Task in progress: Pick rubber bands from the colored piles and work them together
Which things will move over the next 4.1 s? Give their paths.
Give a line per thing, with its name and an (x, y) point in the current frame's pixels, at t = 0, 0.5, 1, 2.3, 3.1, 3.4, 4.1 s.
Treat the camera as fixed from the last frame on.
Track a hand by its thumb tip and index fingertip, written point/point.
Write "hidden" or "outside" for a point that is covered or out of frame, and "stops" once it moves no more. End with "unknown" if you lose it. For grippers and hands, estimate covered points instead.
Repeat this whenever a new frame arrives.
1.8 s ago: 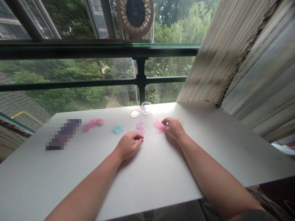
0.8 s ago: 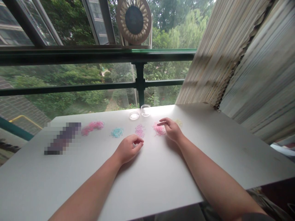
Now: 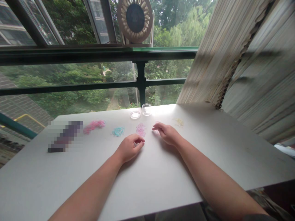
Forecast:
left hand: (143, 143)/(144, 143) (142, 143)/(144, 143) (143, 144)/(144, 143) (93, 137)/(91, 134) (91, 138)/(90, 135) (89, 138)/(86, 134) (89, 137)/(89, 136)
right hand: (159, 130)/(153, 128) (161, 128)/(156, 125) (163, 125)/(160, 124) (150, 147)/(156, 150) stops

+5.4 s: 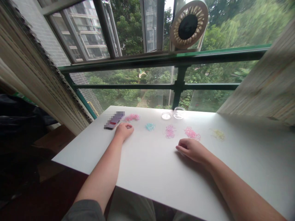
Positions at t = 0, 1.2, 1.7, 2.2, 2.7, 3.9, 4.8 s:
small purple rubber band: (133, 128) (173, 137) (172, 143) (173, 143) (173, 142) (173, 142) (166, 132)
left hand: (132, 129)/(131, 127) (174, 139)/(173, 138) (173, 143)/(170, 144) (174, 145)/(174, 143) (172, 142)/(172, 142) (172, 143)/(172, 143) (165, 134)/(166, 134)
right hand: (177, 147)/(181, 152) (177, 144)/(175, 141) (175, 148)/(173, 146) (175, 145)/(175, 146) stops

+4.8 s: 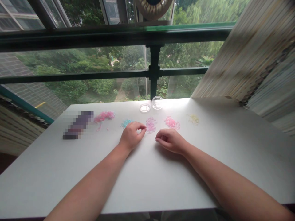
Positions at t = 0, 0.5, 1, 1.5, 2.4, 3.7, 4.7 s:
small pink rubber band: (107, 130) (107, 130) (107, 130) hidden hidden (147, 131) (157, 139)
left hand: (145, 130)/(147, 130) (146, 130)/(148, 130) (137, 130)/(140, 126) (103, 131)/(104, 128) (107, 129)/(107, 131) (147, 132)/(147, 130) (156, 141)/(155, 140)

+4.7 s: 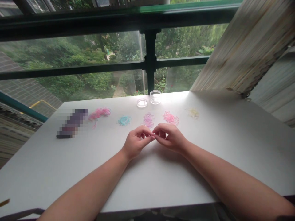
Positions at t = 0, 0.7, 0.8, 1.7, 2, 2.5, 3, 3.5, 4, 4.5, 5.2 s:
small pink rubber band: (154, 136) (153, 134) (153, 134) (153, 134) (153, 134) (153, 135) (153, 135) (153, 132) (152, 133) (154, 130) (173, 120)
left hand: (154, 138)/(153, 137) (152, 135)/(151, 134) (151, 135)/(150, 134) (151, 135)/(151, 134) (151, 135)/(151, 135) (152, 136)/(151, 136) (152, 136)/(151, 137) (150, 133)/(149, 132) stops
right hand: (155, 137)/(154, 136) (157, 136)/(157, 137) (157, 135)/(157, 137) (158, 135)/(158, 136) (158, 135)/(157, 137) (158, 135)/(156, 137) (158, 136)/(156, 138) (157, 135)/(156, 134) (158, 137)/(155, 134) (160, 132)/(159, 132) (176, 120)/(173, 121)

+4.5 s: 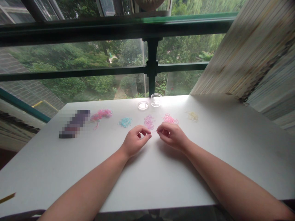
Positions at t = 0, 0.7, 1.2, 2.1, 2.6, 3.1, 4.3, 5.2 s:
small pink rubber band: (154, 132) (173, 122) hidden hidden hidden hidden hidden hidden
right hand: (161, 134)/(159, 134) (176, 123)/(173, 124) (176, 122)/(174, 122) (173, 123)/(175, 124) (174, 120)/(175, 125) (173, 120)/(169, 120) (174, 120)/(172, 121) (175, 121)/(175, 121)

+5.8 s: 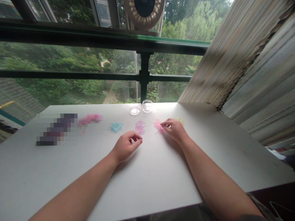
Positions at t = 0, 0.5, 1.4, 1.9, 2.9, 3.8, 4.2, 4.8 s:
left hand: (141, 140)/(141, 141) (141, 140)/(142, 141) (146, 147)/(148, 147) (159, 142)/(164, 138) (158, 142)/(161, 138) (154, 143)/(155, 144) (150, 141)/(152, 143) (150, 141)/(151, 142)
right hand: (163, 126)/(160, 126) (163, 126)/(161, 128) (163, 128)/(161, 128) (161, 128)/(160, 128) (167, 121)/(163, 120) (155, 133)/(153, 134) (158, 129)/(156, 129) (165, 125)/(160, 125)

